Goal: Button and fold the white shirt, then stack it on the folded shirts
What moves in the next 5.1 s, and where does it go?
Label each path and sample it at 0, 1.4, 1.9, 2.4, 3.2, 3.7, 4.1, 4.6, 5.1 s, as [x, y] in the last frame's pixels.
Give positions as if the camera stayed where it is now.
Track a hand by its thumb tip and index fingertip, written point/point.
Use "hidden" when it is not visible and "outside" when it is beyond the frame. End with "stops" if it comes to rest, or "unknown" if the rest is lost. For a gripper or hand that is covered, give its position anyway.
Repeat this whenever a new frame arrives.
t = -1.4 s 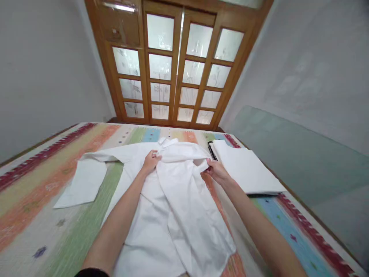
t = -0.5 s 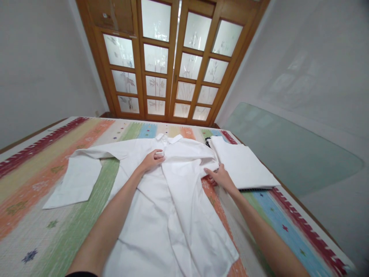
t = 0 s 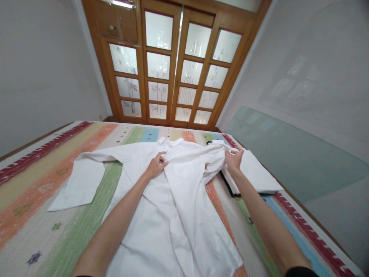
white long-sleeved shirt: [168, 194] [171, 190] [169, 189] [167, 186] [169, 186] [168, 182] stops
left hand: [167, 163]/[167, 154] [173, 169]/[173, 159] [169, 162]/[167, 152] [168, 166]/[168, 160] [171, 167]/[169, 162] [155, 143]/[157, 142] [158, 145]/[161, 143] [161, 141]/[159, 140] [163, 143]/[163, 135]
right hand: [224, 149]/[233, 146] [245, 141]/[244, 143] [214, 148]/[211, 148] [176, 148]/[173, 146] [175, 146]/[176, 139] [177, 148]/[185, 145] stops

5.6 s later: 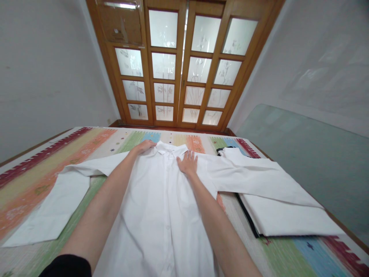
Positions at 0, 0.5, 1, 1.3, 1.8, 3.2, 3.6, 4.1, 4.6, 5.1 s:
left hand: [158, 144]/[154, 149] [160, 148]/[156, 147] [160, 145]/[163, 139] [157, 153]/[162, 147] [156, 146]/[160, 144] [154, 151]/[151, 154] [156, 147]/[156, 149] [152, 149]/[150, 149] [138, 149]/[134, 149] [131, 147]/[131, 146]
right hand: [178, 157]/[187, 152] [182, 156]/[187, 151] [178, 152]/[174, 147] [182, 158]/[179, 159] [183, 155]/[181, 154] [174, 152]/[176, 150] stops

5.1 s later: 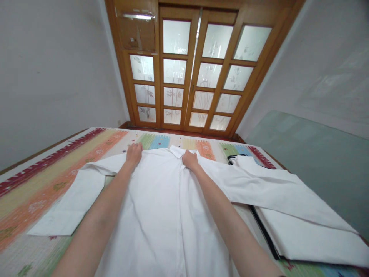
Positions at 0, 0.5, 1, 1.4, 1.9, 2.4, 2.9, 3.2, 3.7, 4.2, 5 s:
white long-sleeved shirt: [179, 202] [178, 203] [179, 202] [179, 202] [180, 214] [181, 232] [179, 246] [179, 254] [180, 253] [184, 247] [185, 236]
left hand: [143, 149]/[143, 148] [148, 154]/[147, 153] [148, 149]/[147, 150] [159, 153]/[160, 149] [158, 201]/[161, 187] [108, 274]/[115, 238] outside outside outside outside [192, 187]/[190, 182]
right hand: [185, 156]/[186, 155] [174, 159]/[174, 155] [118, 252]/[119, 215] outside/[122, 259] outside/[231, 263] outside outside outside outside outside outside

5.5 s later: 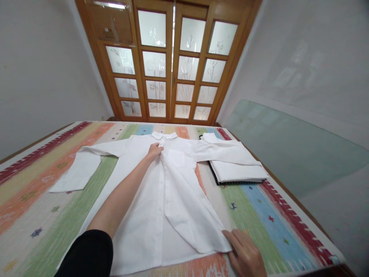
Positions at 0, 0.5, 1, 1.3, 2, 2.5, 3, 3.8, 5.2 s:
left hand: [166, 149]/[164, 147] [171, 171]/[168, 173] [169, 182]/[168, 191] [169, 198]/[163, 202] [158, 210]/[152, 209] [154, 215]/[152, 210] [156, 217]/[146, 218] [162, 180]/[156, 187] [196, 148]/[197, 148]
right hand: [232, 243]/[222, 233] [223, 224]/[213, 223] [200, 184]/[199, 185] [199, 185]/[197, 186] [200, 181]/[200, 182] [194, 186]/[195, 185] [206, 178]/[207, 181] [201, 174]/[202, 176] [206, 175]/[203, 170]

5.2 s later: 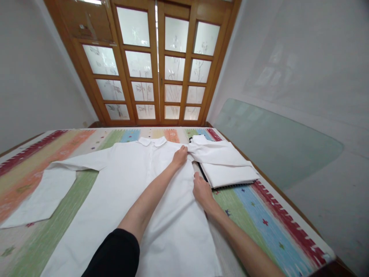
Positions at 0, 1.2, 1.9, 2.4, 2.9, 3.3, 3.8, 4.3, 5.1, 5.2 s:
white long-sleeved shirt: [151, 192] [149, 196] [150, 196] [149, 199] [151, 196] [148, 198] [148, 200] stops
left hand: [186, 153]/[188, 153] [194, 185]/[194, 174] [175, 175]/[175, 174] [144, 176]/[145, 169] [143, 175]/[139, 167] [136, 174]/[131, 166] [116, 175]/[114, 168] [137, 177]/[135, 169] [132, 181]/[128, 173] [132, 181]/[128, 173]
right hand: [198, 182]/[195, 176] [208, 220]/[210, 207] [222, 257]/[217, 232] [229, 266]/[222, 269] unknown

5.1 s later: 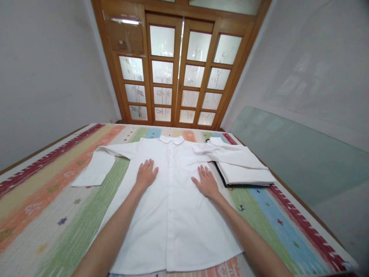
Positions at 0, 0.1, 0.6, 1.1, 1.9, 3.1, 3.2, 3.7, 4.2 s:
white long-sleeved shirt: [171, 187] [171, 187] [171, 187] [168, 180] [170, 179] [172, 172] stops
left hand: [157, 168]/[153, 162] [157, 168]/[153, 162] [158, 169]/[154, 161] [158, 169]/[154, 162] [158, 168]/[154, 162] [168, 150]/[170, 148] [168, 150]/[170, 148] [169, 151]/[171, 150] [169, 147]/[172, 145]
right hand: [192, 178]/[199, 168] [194, 179]/[201, 169] [184, 162]/[185, 162] [175, 145]/[173, 142] [172, 142]/[171, 142] stops

